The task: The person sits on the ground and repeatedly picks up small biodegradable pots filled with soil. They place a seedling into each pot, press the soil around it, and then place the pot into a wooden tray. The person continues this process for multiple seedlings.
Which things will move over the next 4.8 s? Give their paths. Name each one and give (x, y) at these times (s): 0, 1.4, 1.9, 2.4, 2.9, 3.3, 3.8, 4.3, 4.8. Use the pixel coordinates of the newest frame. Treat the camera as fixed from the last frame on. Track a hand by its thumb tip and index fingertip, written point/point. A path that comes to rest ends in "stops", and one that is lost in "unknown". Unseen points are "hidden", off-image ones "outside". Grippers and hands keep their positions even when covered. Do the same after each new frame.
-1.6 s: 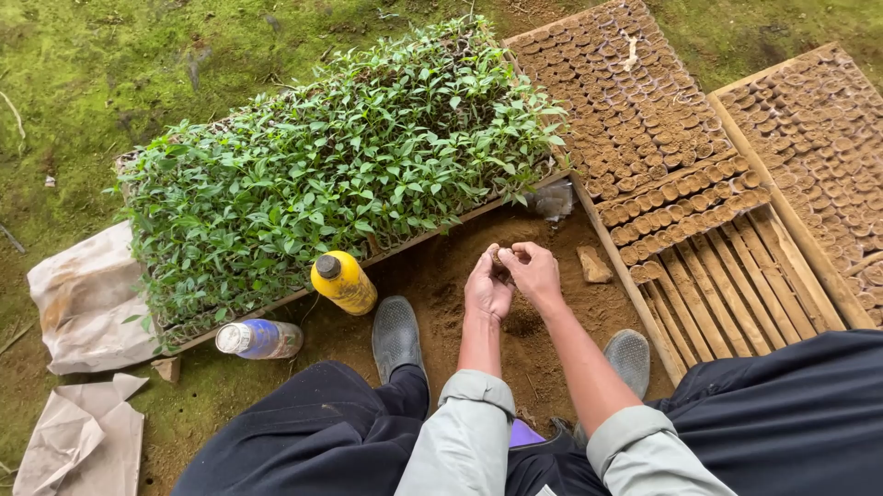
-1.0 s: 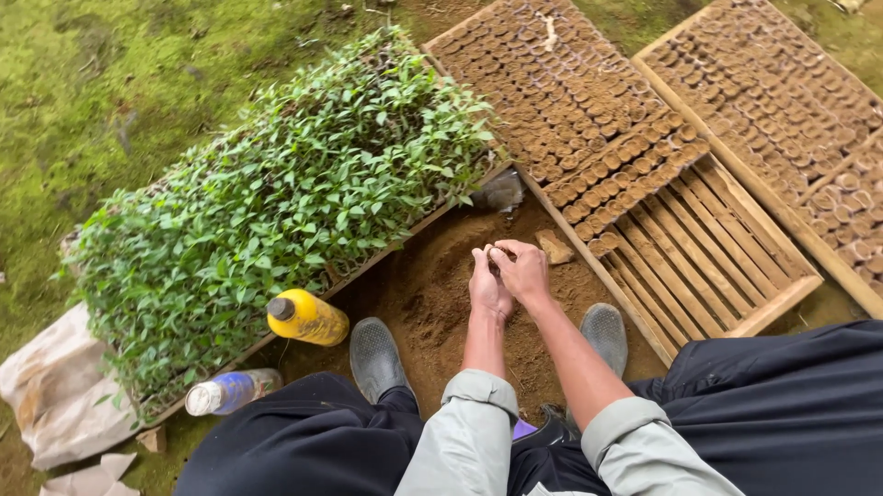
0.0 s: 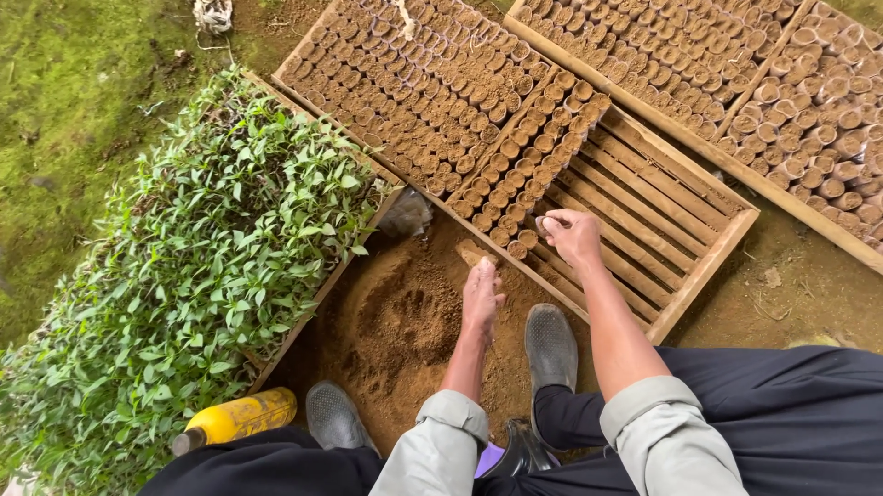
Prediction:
small soil-filled pot: (544, 225) (520, 233) stops
small translucent sleeve pot: hidden hidden hidden (399, 244) (378, 301) (385, 315) (381, 328) (355, 352) (353, 347)
left hand: (488, 260)/(486, 261) (411, 290)/(425, 287) (388, 294)/(399, 292) (383, 301)/(393, 298) (374, 303)/(373, 303) (379, 311)/(377, 310) (355, 349)/(351, 342) (355, 366)/(345, 347) (343, 372)/(339, 360)
right hand: (546, 220)/(546, 213) (440, 266)/(442, 268) (406, 234)/(415, 236) (405, 256)/(409, 260) (377, 325)/(383, 329) (380, 324)/(389, 326) (380, 330)/(385, 329) (357, 354)/(362, 355) (354, 347)/(358, 347)

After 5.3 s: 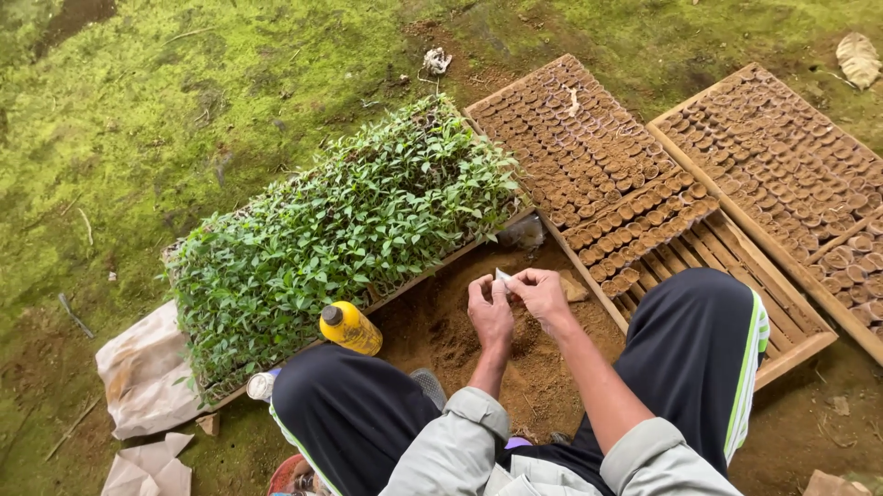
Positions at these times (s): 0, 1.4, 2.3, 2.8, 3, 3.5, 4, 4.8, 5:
small translucent sleeve pot: (502, 278) (537, 268) (524, 269) (514, 269) (515, 271) (514, 271) (499, 278) (480, 273) (480, 271)
left hand: (499, 282)/(494, 277) (522, 275)/(520, 261) (517, 272)/(519, 273) (515, 273)/(507, 268) (510, 278)/(513, 277) (514, 278)/(516, 278) (490, 283)/(493, 283) (473, 278)/(476, 280) (473, 277)/(476, 278)
right hand: (504, 280)/(506, 282) (543, 267)/(541, 272) (531, 269)/(526, 275) (523, 274)/(519, 280) (523, 275)/(518, 281) (516, 277)/(517, 281) (501, 281)/(511, 279) (502, 315)/(499, 312) (500, 290)/(500, 284)

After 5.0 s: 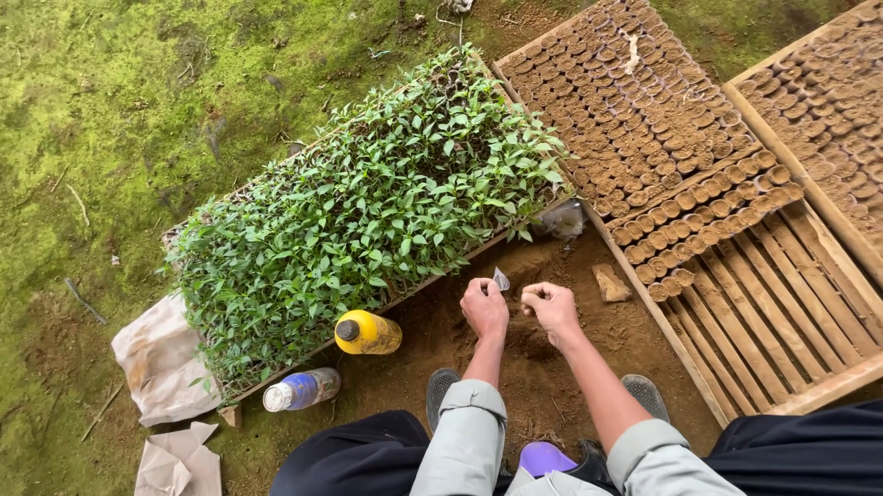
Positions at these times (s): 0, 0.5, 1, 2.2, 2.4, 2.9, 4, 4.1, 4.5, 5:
small translucent sleeve pot: (499, 280) (513, 282) (511, 286) (512, 292) (509, 299) (500, 294) stops
left hand: (492, 287)/(495, 288) (510, 290)/(511, 288) (512, 290)/(514, 289) (508, 290)/(510, 296) (500, 288)/(507, 288) (486, 289)/(493, 279) (484, 283)/(487, 272) (484, 283)/(487, 272) (488, 284)/(489, 272) (493, 284)/(491, 272)
right hand: (522, 300)/(522, 292) (521, 283)/(515, 276) (526, 285)/(518, 275) (519, 296)/(517, 294) (520, 300)/(517, 297) (511, 329)/(520, 300) (506, 282)/(501, 276) (507, 281)/(502, 275) (508, 283)/(504, 276) (509, 294)/(508, 289)

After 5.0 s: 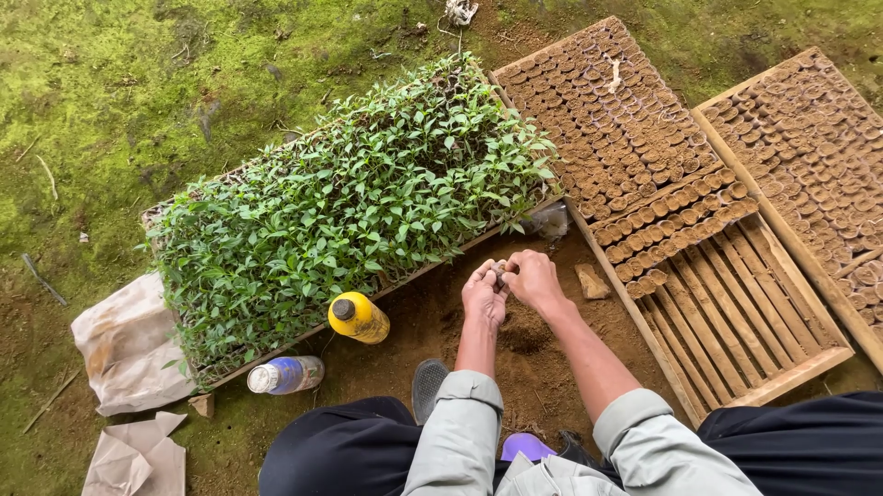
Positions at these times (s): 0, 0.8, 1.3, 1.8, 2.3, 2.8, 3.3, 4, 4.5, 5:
right hand: (507, 279)/(506, 274) (512, 264)/(502, 259) (508, 279)/(499, 274) (520, 268)/(522, 259) (511, 307)/(514, 298) (521, 254)/(520, 248) (508, 255)/(505, 248) (512, 252)/(508, 245) (513, 259)/(503, 248) (506, 271)/(499, 264)

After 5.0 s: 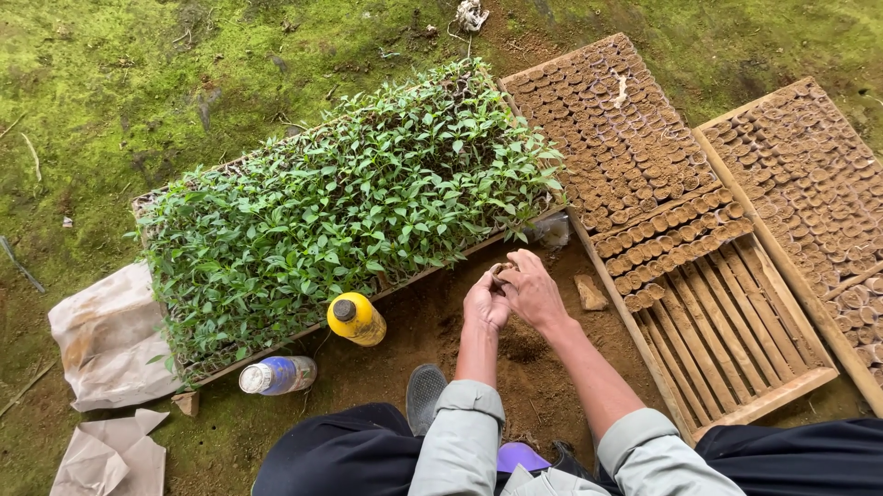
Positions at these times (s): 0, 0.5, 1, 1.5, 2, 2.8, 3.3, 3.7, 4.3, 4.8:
right hand: (506, 283)/(499, 276) (519, 278)/(519, 270) (507, 317)/(506, 316) (511, 264)/(508, 257) (506, 267)/(500, 259) (510, 318)/(512, 299) (516, 280)/(516, 271) (504, 268)/(504, 259) (491, 269)/(506, 262) (502, 277)/(504, 274)

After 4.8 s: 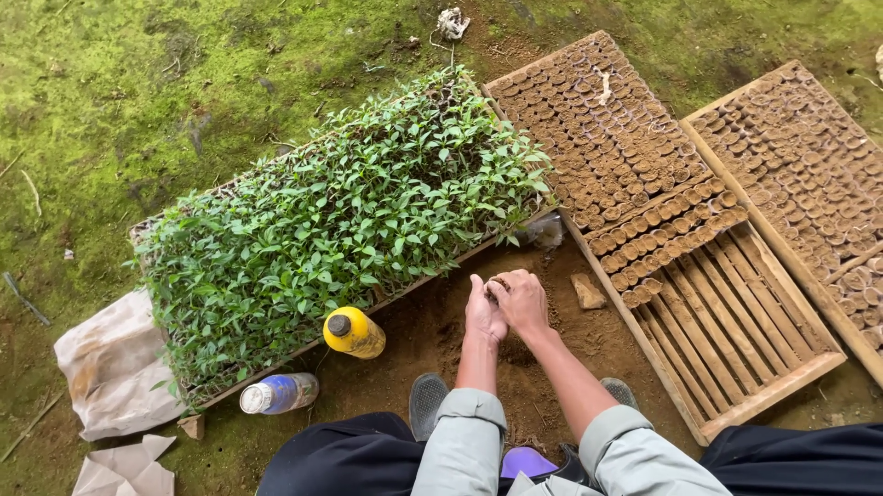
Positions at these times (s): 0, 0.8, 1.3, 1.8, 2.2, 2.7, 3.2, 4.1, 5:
small translucent sleeve pot: (494, 291) (583, 291) (692, 266) (674, 269) (666, 268) (667, 276) stops
small empty translucent sleeve pot: hidden hidden hidden hidden hidden hidden hidden (559, 245) (533, 296)
left hand: (480, 273)/(500, 273) (588, 270)/(590, 280) (647, 276)/(637, 286) (637, 277)/(626, 292) (615, 283)/(610, 297) (553, 271)/(560, 279) (537, 270)/(540, 273) (518, 260)/(531, 271) (520, 294)/(513, 289)
right hand: (492, 283)/(494, 280) (579, 274)/(580, 270) (700, 254)/(701, 252) (674, 264)/(677, 261) (667, 258)/(675, 259) (600, 244)/(599, 246) (570, 236)/(572, 243) (553, 254)/(553, 258) (538, 295)/(540, 298)

